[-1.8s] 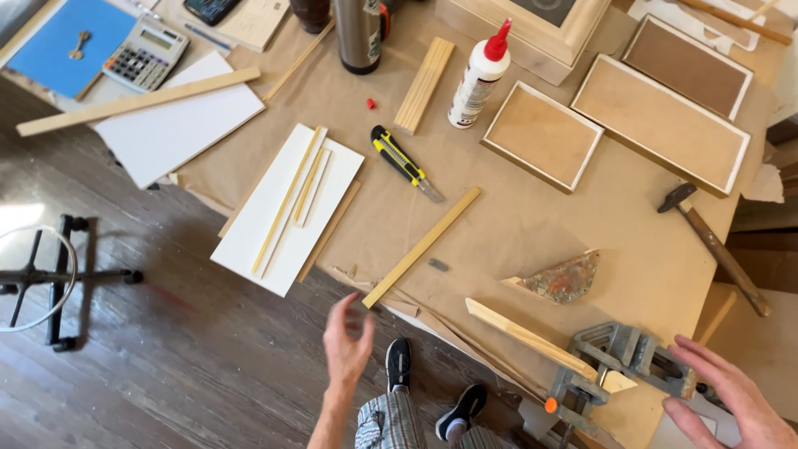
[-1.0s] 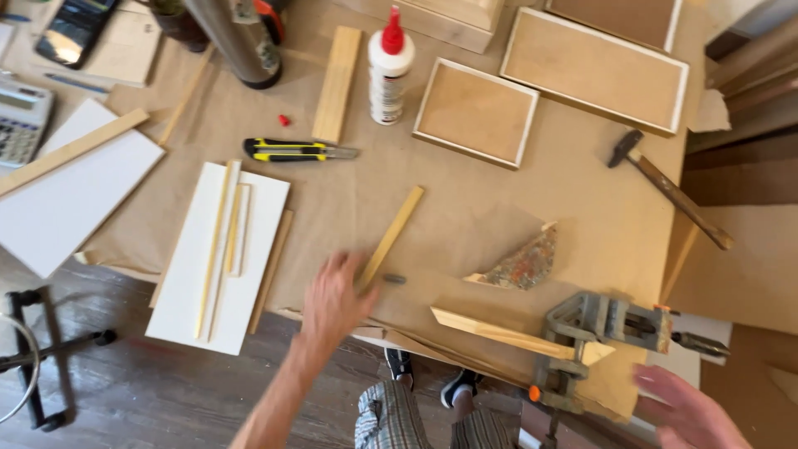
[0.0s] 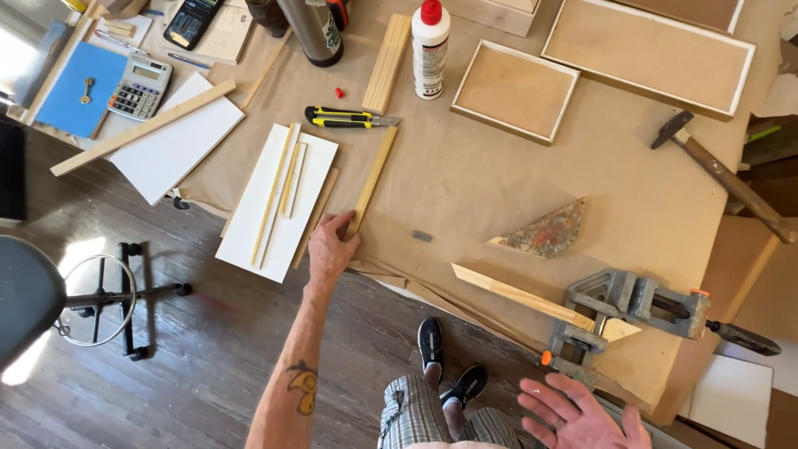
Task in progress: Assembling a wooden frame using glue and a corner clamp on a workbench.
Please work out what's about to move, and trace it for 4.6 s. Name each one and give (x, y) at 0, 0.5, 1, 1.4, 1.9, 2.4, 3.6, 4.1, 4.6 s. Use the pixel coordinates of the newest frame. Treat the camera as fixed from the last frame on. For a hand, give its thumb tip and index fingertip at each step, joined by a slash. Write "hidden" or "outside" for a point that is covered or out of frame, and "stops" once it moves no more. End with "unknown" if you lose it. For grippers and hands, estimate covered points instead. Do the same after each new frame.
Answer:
yellow and black utility knife: (348, 118) (348, 118) (348, 118) (348, 118) (348, 118) (356, 120) (666, 400) (619, 391) (622, 387)
left hand: (356, 236)/(351, 212) (331, 369)/(365, 305) outside outside/(340, 413) (294, 211)/(311, 174) (330, 123)/(341, 108) (556, 334)/(570, 310) stops
right hand: (628, 398)/(547, 375) outside/(419, 397) outside/(437, 378) outside unknown

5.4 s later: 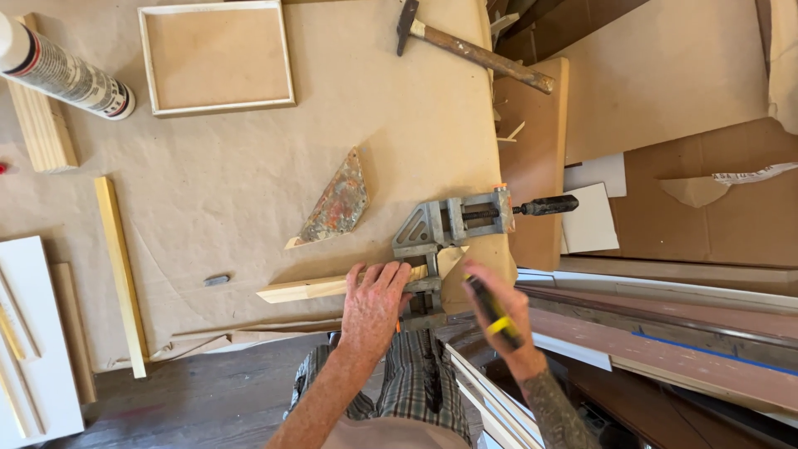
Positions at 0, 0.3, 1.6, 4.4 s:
yellow and black utility knife: (491, 308) (474, 335) (499, 342) (156, 232)
left hand: (406, 300)/(406, 272) (404, 299)/(405, 273) (407, 371)/(398, 367) outside
right hand: (455, 309)/(452, 280) (453, 315)/(452, 290) (464, 349)/(451, 332) unknown

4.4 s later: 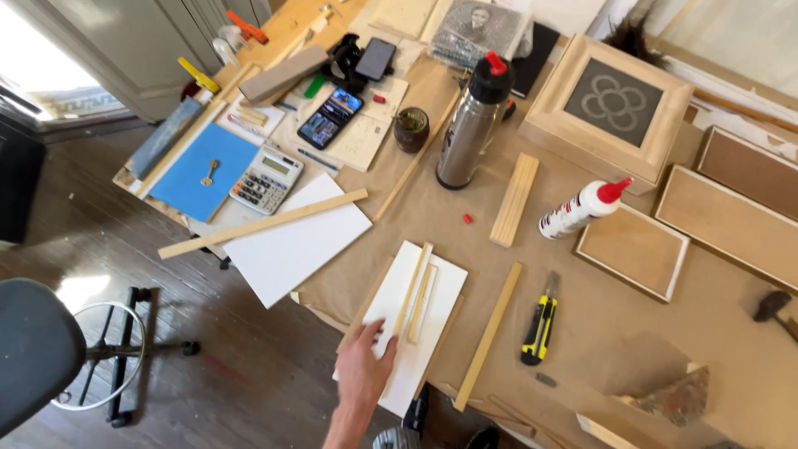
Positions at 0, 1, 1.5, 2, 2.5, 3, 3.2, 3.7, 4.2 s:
long white and gold frame molding: (409, 303) (401, 300) (491, 418) outside outside outside outside outside outside
short white and gold frame molding: (423, 303) (450, 306) (600, 409) outside outside outside outside outside outside
left hand: (394, 340)/(383, 322) (396, 329)/(389, 313) (478, 427)/(508, 429) outside outside outside outside outside outside

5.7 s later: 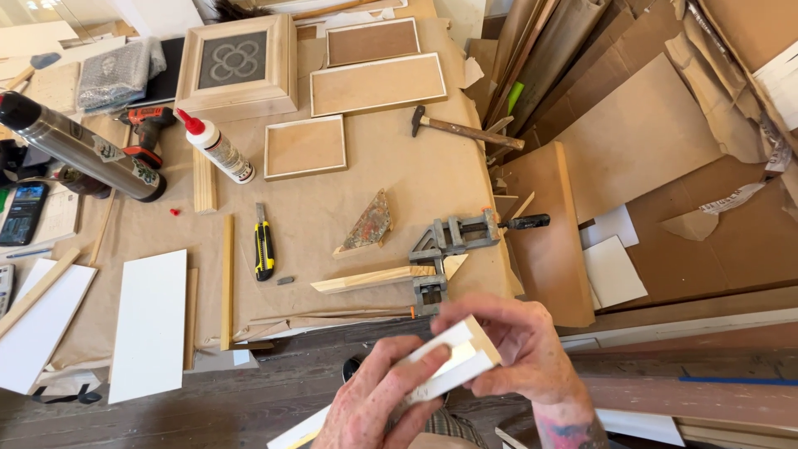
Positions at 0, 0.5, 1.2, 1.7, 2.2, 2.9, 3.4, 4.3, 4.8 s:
white glue bottle with red nozzle: (218, 148) (218, 148) (218, 148) (218, 148) (218, 148) (218, 148) (220, 154) (323, 171) (31, 75)
long white and gold frame molding: (372, 392) (359, 388) (357, 408) (356, 411) (351, 397) (203, 393) (180, 362) (151, 325) (179, 336)
short white and gold frame molding: (443, 382) (446, 393) (457, 419) (455, 421) (405, 394) (259, 365) (228, 337) (189, 302) (229, 315)
left hand: (437, 396)/(441, 348) (465, 394)/(456, 364) (468, 394)/(431, 362) (457, 396)/(423, 362) (430, 377)/(387, 354) (270, 352)/(257, 334) unknown
right hand: (473, 386)/(447, 308) (476, 415)/(457, 344) (480, 436)/(451, 363) (473, 438)/(441, 364) (432, 376)/(448, 357) (353, 237)/(327, 258) (255, 152)/(219, 155) (364, 182)/(371, 160) (141, 61)/(194, 57)

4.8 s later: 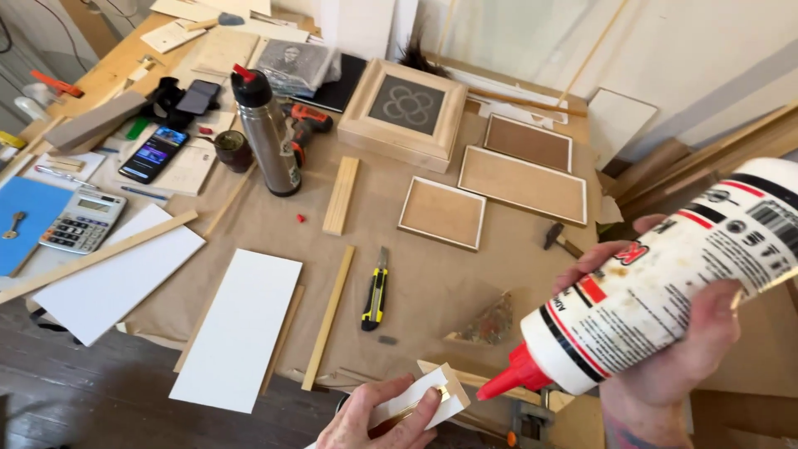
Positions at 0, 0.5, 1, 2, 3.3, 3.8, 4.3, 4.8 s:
white glue bottle with red nozzle: (661, 277) (680, 317) (680, 320) (640, 284) (384, 184) (379, 189) stops
long white and gold frame molding: (364, 419) (379, 448) outside outside hidden (300, 352) (401, 440) outside
short white and gold frame molding: (426, 420) outside outside outside hidden (362, 355) outside outside
left hand: (436, 400)/(410, 381) (461, 435)/(430, 408) outside/(440, 424) outside/(438, 428) unknown
right hand: (734, 293)/(645, 235) (747, 332)/(648, 255) (747, 327)/(645, 259) (701, 292)/(614, 240) (379, 204)/(379, 205) (447, 320)/(441, 301) (474, 442)/(478, 379) outside/(558, 402)

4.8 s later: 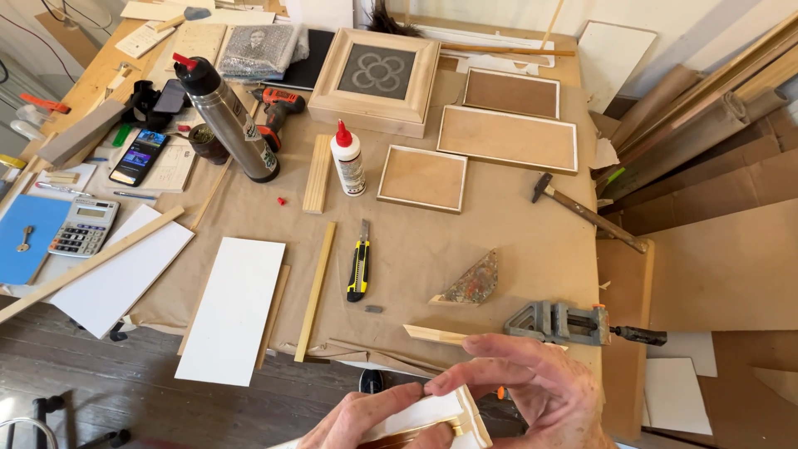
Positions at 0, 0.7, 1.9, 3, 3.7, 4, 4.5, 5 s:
long white and gold frame molding: (362, 423) (361, 428) (333, 446) outside stops
short white and gold frame molding: (461, 443) (461, 438) outside outside outside outside stops
left hand: (446, 432)/(425, 394) (438, 420)/(417, 390) (422, 434)/(421, 403) (422, 442)/(411, 409) outside/(423, 427) outside/(428, 428) outside/(436, 429) outside/(443, 437)
right hand: (475, 444)/(470, 339) outside/(470, 358) outside/(472, 402) outside/(448, 416) outside/(436, 435) outside/(443, 420) outside outside/(489, 429)

